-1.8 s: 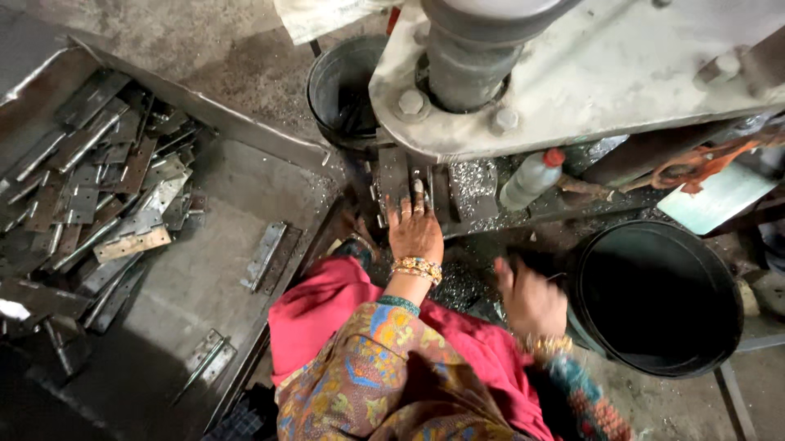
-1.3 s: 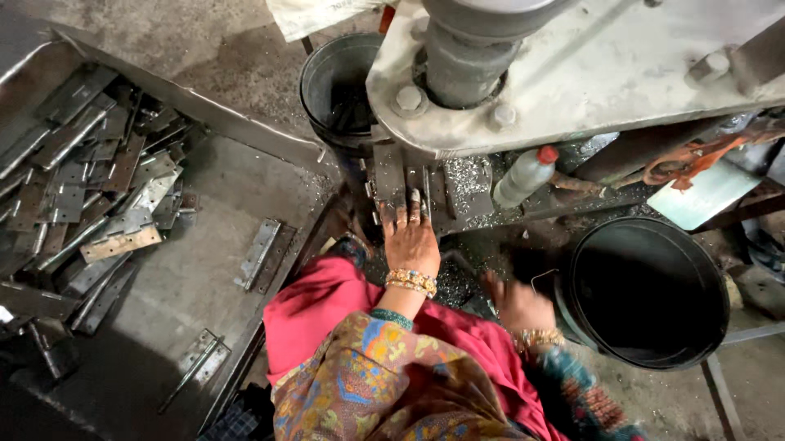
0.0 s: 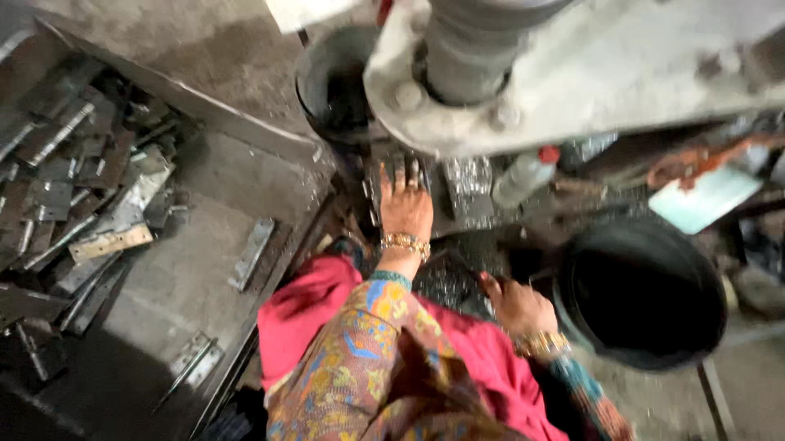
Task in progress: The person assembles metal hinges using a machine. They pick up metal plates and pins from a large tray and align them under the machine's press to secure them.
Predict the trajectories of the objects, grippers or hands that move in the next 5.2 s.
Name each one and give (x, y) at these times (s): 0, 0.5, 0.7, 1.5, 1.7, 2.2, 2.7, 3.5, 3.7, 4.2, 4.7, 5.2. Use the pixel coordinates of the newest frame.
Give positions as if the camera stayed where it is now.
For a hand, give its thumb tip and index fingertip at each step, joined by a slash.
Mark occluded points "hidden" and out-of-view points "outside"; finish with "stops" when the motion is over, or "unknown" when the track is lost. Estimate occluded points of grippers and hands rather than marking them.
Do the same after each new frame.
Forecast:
metal machine lever: (466, 268) (469, 262) (466, 240) (457, 242) (460, 238) (461, 239) (473, 254) (469, 252) (461, 236) (465, 244) (466, 256) (472, 259)
steel hinge: (256, 255) (256, 255) (256, 255) (239, 237) (244, 233) (410, 203) (422, 182) (420, 182) (418, 173) (420, 173) (416, 171) (419, 178)
left hand: (423, 193)/(416, 175) (414, 179)/(409, 158) (421, 189)/(418, 175) (266, 250)/(226, 219) (247, 240)/(241, 226) (405, 203)/(401, 175) (426, 205)/(422, 187) (426, 208)/(422, 196) (426, 197)/(419, 183) (427, 203)/(420, 188) (427, 202)/(419, 187) (425, 199)/(418, 182)
right hand: (485, 277)/(502, 297) (483, 277)/(500, 291) (489, 248)/(507, 249) (484, 230)/(507, 235) (486, 227)/(504, 228) (475, 227)/(496, 227) (487, 256)/(512, 274) (485, 261)/(512, 281) (477, 243)/(506, 261) (487, 254)/(513, 273) (486, 269)/(510, 286) (485, 267)/(509, 292)

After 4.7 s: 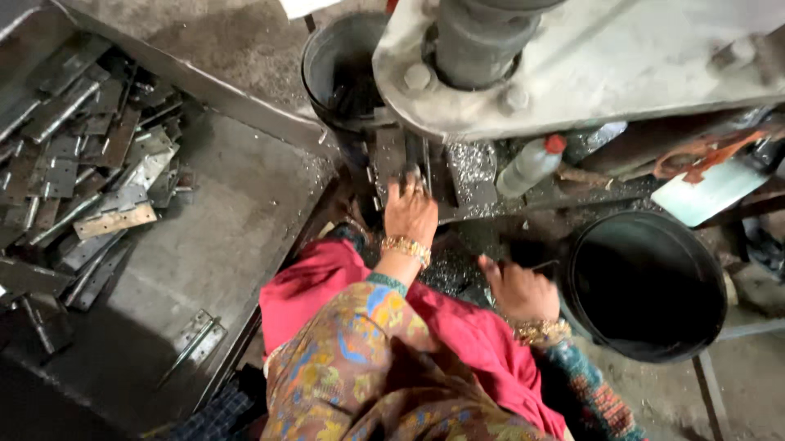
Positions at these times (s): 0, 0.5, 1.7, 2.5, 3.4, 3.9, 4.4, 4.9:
metal machine lever: (466, 254) (472, 256) (465, 236) (480, 247) (472, 240) (469, 236) (468, 260) (472, 258)
steel hinge: (421, 165) (421, 172) (417, 145) (435, 207) (426, 180) (426, 166) (420, 174) (421, 175)
left hand: (428, 199)/(421, 184) (426, 195)/(420, 178) (422, 166)/(417, 156) (428, 238)/(432, 217) (430, 201)/(425, 178) (431, 202)/(425, 196) (430, 198)/(422, 180) (428, 195)/(421, 176)
right hand: (486, 267)/(509, 284) (485, 265)/(508, 291) (488, 250)/(511, 265) (503, 220)/(510, 221) (495, 237)/(516, 247) (489, 247)/(510, 261) (486, 264)/(504, 275) (489, 261)/(510, 283)

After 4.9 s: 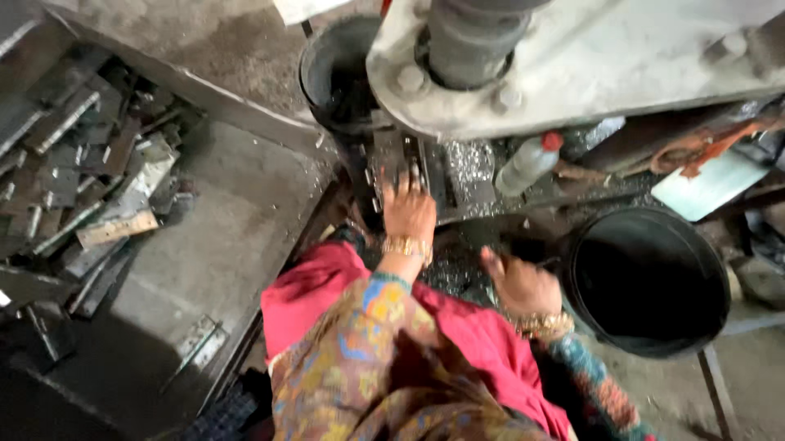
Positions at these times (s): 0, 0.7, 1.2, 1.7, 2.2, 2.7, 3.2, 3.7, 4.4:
metal machine lever: (471, 250) (477, 235) (469, 230) (471, 231) (485, 240) (497, 243) (491, 242) (475, 240) (466, 233)
steel hinge: (418, 167) (419, 139) (414, 142) hidden hidden hidden hidden hidden hidden
steel hinge: (200, 344) (200, 344) (200, 344) (168, 337) (254, 255) stops
steel hinge: (88, 256) (88, 256) (88, 256) (88, 256) (88, 256) (88, 235) (94, 247) (183, 234) (230, 216)
left hand: (425, 187)/(418, 168) (423, 145)/(416, 129) (424, 168)/(419, 152) (184, 312)/(188, 313) (205, 245)/(188, 237) (144, 244)/(86, 228) (143, 246)/(71, 234) (197, 255)/(168, 252) (232, 237)/(208, 226)
right hand: (488, 252)/(509, 274) (500, 252)/(520, 265) (495, 226)/(514, 227) (497, 215)/(516, 211) (512, 222)/(531, 228) (532, 227)/(538, 229) (519, 226)/(533, 218) (498, 227)/(520, 232) (486, 232)/(505, 226)

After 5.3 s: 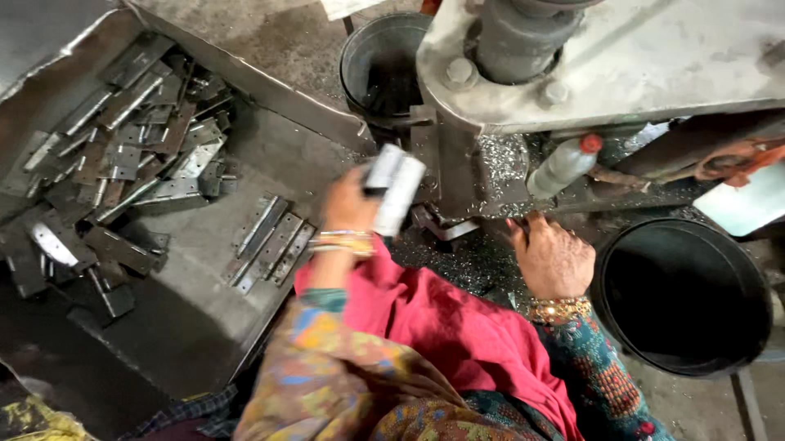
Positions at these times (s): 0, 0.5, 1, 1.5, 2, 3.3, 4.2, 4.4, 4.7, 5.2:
metal machine lever: (495, 229) (501, 229) (500, 250) (504, 249) (500, 251) (499, 238) (503, 253) (502, 240) (516, 239) (511, 231)
steel hinge: (392, 187) (471, 187) (466, 177) (467, 173) (460, 161) (463, 156) (459, 134) (458, 153) (479, 197) (471, 168)
left hand: (375, 196)/(371, 166) (466, 226)/(465, 197) (461, 203)/(459, 179) (460, 201)/(458, 181) (462, 192)/(455, 176) (461, 191)/(456, 180) (456, 162)/(456, 144) (456, 174)/(455, 150) (463, 227)/(467, 212) (460, 202)/(455, 200)
right hand: (513, 226)/(534, 223) (510, 221)/(536, 229) (519, 261)/(540, 282) (520, 258)/(540, 278) (520, 264)/(542, 282) (517, 247)/(539, 270) (520, 271)/(530, 288) (524, 247)/(544, 253) (538, 211)/(545, 215) (533, 215)/(543, 222)

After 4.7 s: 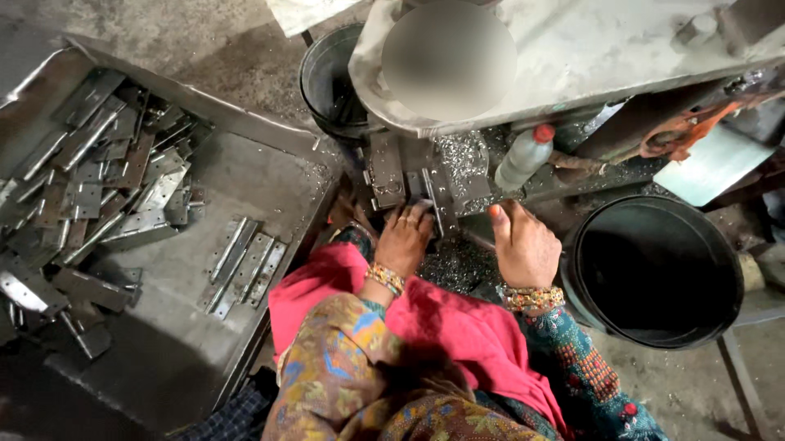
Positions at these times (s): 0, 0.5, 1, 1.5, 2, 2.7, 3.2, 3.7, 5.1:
metal machine lever: (476, 238) (473, 230) (468, 227) (477, 251) (470, 253) (467, 226) (465, 232) (467, 245) (457, 233)
steel hinge: (428, 201) (422, 174) (423, 185) (426, 173) (419, 167) (419, 157) (415, 150) (408, 164) hidden
steel hinge: (233, 251) (233, 251) (233, 251) (233, 251) (233, 251) (233, 251) (233, 251) (233, 251) (233, 220)
left hand: (428, 229)/(431, 214) (424, 205)/(420, 203) (440, 220)/(431, 205) (428, 210)/(422, 186) (427, 190)/(417, 176) (426, 184)/(420, 169) (419, 168)/(416, 155) (419, 189)/(413, 180) (246, 235)/(216, 228)
right hand: (493, 209)/(503, 211) (491, 212)/(503, 218) (481, 212)/(502, 222) (495, 272)/(514, 286) (489, 266)/(513, 277) (489, 244)/(512, 262) (483, 245)/(507, 259) (484, 254)/(504, 269) (475, 233)/(497, 233)

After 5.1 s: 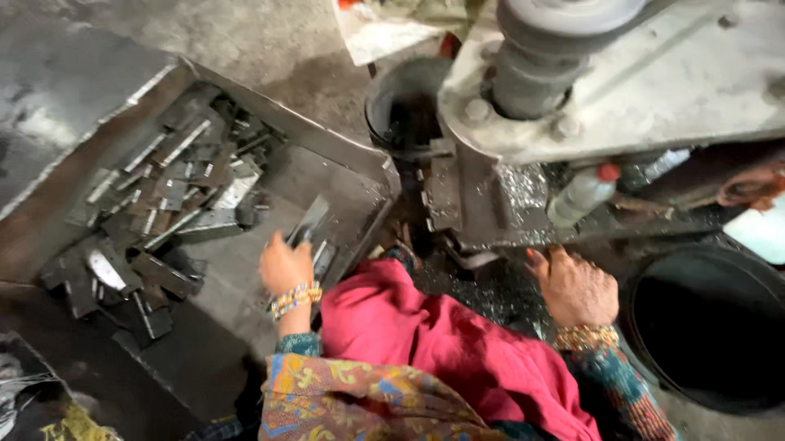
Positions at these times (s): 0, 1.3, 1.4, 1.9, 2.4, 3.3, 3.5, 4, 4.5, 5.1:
metal machine lever: (513, 255) (515, 265) (511, 253) (515, 271) (515, 275) (521, 260) (524, 256) (527, 256) (525, 260) (524, 277)
steel hinge: (305, 227) (479, 194) (477, 187) (474, 189) (472, 182) (491, 212) (494, 209) (483, 214) (477, 196) (478, 190)
left hand: (306, 241)/(281, 233) (481, 222)/(471, 204) (479, 211)/(470, 189) (477, 220)/(469, 199) (474, 201)/(469, 185) (480, 261)/(474, 231) (482, 227)/(493, 211) (476, 246)/(473, 223) (476, 217)/(470, 195) (474, 218)/(470, 193)
right hand: (532, 257)/(554, 258) (532, 276)/(560, 295) (527, 262)/(556, 283) (534, 285)/(555, 305) (537, 288)/(556, 308) (535, 241)/(554, 253) (547, 240)/(554, 242) (550, 235)/(560, 242) (540, 266)/(560, 282) (538, 281)/(559, 303)

